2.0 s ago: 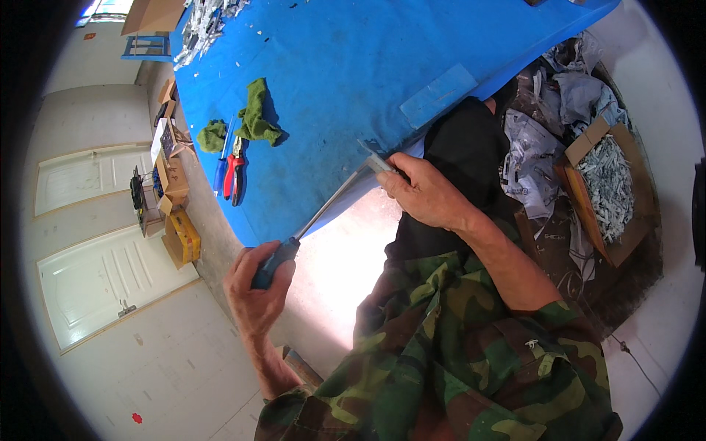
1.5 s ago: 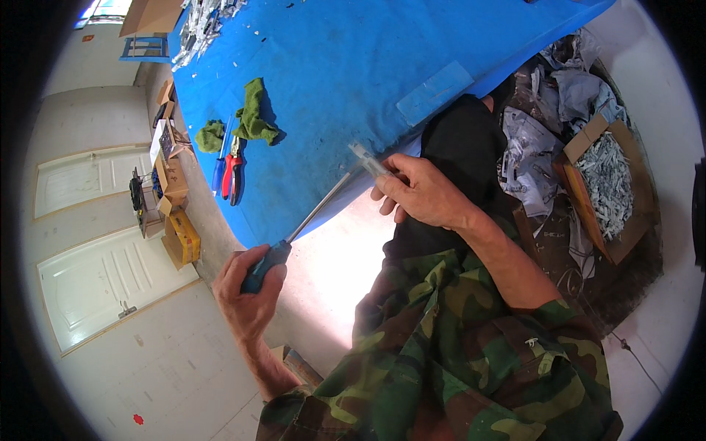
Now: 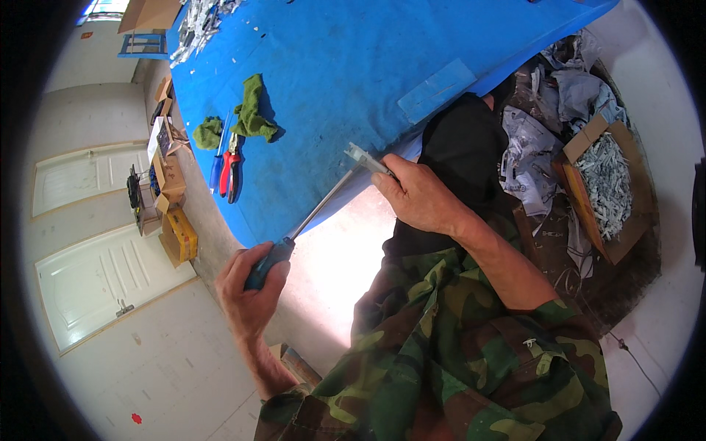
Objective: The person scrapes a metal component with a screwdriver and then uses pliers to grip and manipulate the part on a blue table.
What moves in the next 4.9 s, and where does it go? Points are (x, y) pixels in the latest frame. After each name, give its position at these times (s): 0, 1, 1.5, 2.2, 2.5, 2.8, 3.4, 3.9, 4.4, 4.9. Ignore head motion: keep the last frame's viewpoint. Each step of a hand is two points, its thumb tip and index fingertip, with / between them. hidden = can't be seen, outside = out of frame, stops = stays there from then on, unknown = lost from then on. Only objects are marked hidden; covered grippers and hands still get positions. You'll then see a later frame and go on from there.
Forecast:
long flathead screwdriver with dark teal handle: (298, 230) (304, 225) (304, 229) (317, 229) (309, 227) (307, 230) stops
left hand: (278, 265)/(268, 247) (287, 252)/(281, 240) (290, 262)/(278, 240) (310, 255)/(308, 248) (299, 255)/(290, 238) (297, 262)/(287, 241) (295, 267)/(284, 246) stops

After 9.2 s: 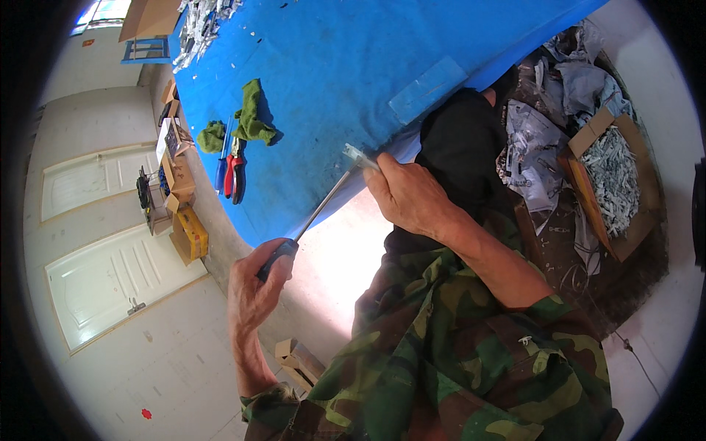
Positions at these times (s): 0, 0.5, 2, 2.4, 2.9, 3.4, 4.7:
left hand: (287, 257)/(287, 244) (293, 254)/(297, 249) (298, 263)/(290, 244) (300, 264)/(292, 244) (305, 267)/(299, 243) (302, 267)/(294, 241) (298, 265)/(292, 247)

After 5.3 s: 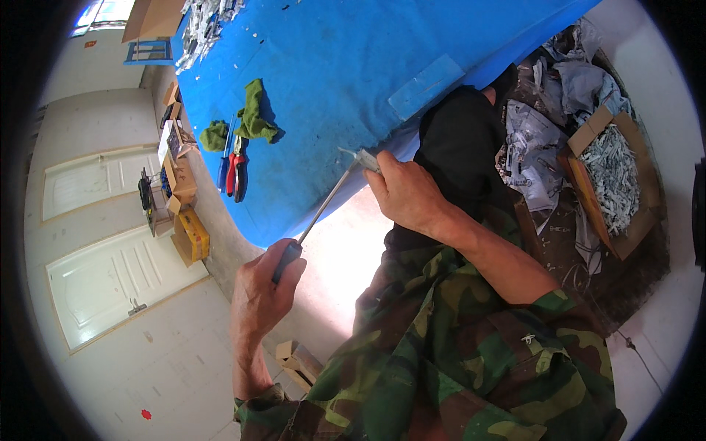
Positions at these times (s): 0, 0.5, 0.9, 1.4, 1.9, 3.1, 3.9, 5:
left hand: (298, 262)/(294, 246) (298, 261)/(296, 246) (302, 261)/(293, 242) (302, 263)/(295, 246) (303, 262)/(296, 245) (310, 257)/(303, 248) (309, 259)/(303, 251) (311, 253)/(301, 248)

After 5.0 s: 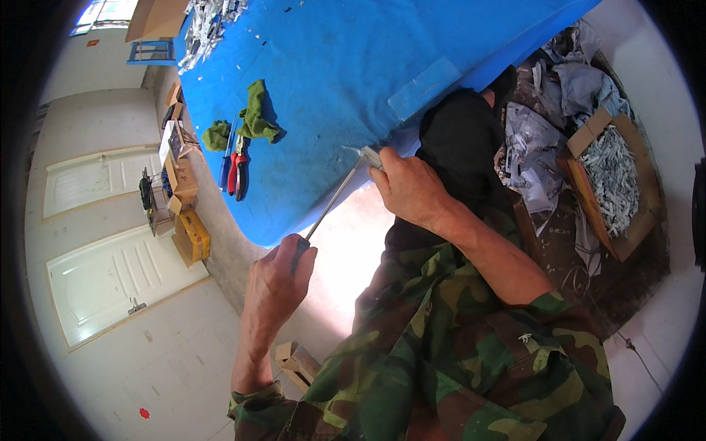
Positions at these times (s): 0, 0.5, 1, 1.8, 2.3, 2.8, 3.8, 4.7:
long flathead screwdriver with dark teal handle: (317, 224) (314, 224) (321, 223) (318, 222) (317, 223) (321, 218) (365, 201) (381, 202)
silver metal component: (372, 158) (371, 161) (371, 161) (372, 159) (372, 158) (372, 163) (397, 163) (415, 177)
left hand: (310, 251)/(301, 246) (305, 251)/(298, 247) (308, 247)/(308, 260) (303, 247)/(298, 250) (306, 247)/(300, 245) (307, 242)/(303, 248) (357, 224)/(362, 230) (372, 218)/(373, 229)
right hand: (371, 173)/(387, 171) (371, 175)/(387, 173) (371, 176)/(387, 172) (372, 175)/(389, 173) (372, 174)/(387, 172) (371, 177)/(386, 175) (398, 152)/(390, 179) (426, 161)/(392, 176)

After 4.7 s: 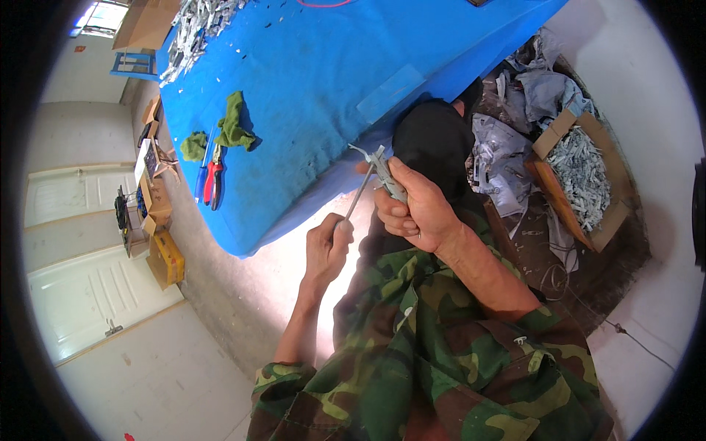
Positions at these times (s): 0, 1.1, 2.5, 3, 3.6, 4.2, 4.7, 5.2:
long flathead screwdriver with dark teal handle: (353, 206) (366, 157) (357, 160) (323, 173) (360, 221) (354, 214) (325, 193) (349, 195)
silver metal component: (385, 174) (386, 167) (378, 181) (387, 171) (401, 136) (398, 138) (388, 127) (386, 120)
left hand: (344, 221)/(346, 234) (383, 207)/(372, 197) (374, 209)/(369, 207) (341, 222)/(328, 214) (352, 261)/(340, 237) (344, 261)/(330, 232) (304, 240)/(299, 213) (343, 241)/(329, 217)
right hand: (395, 158)/(363, 174) (390, 170)/(385, 165) (386, 182)/(375, 175) (401, 160)/(399, 154) (422, 139)/(423, 130) (410, 145)/(413, 130) (397, 134)/(400, 121) (396, 127)/(399, 114)

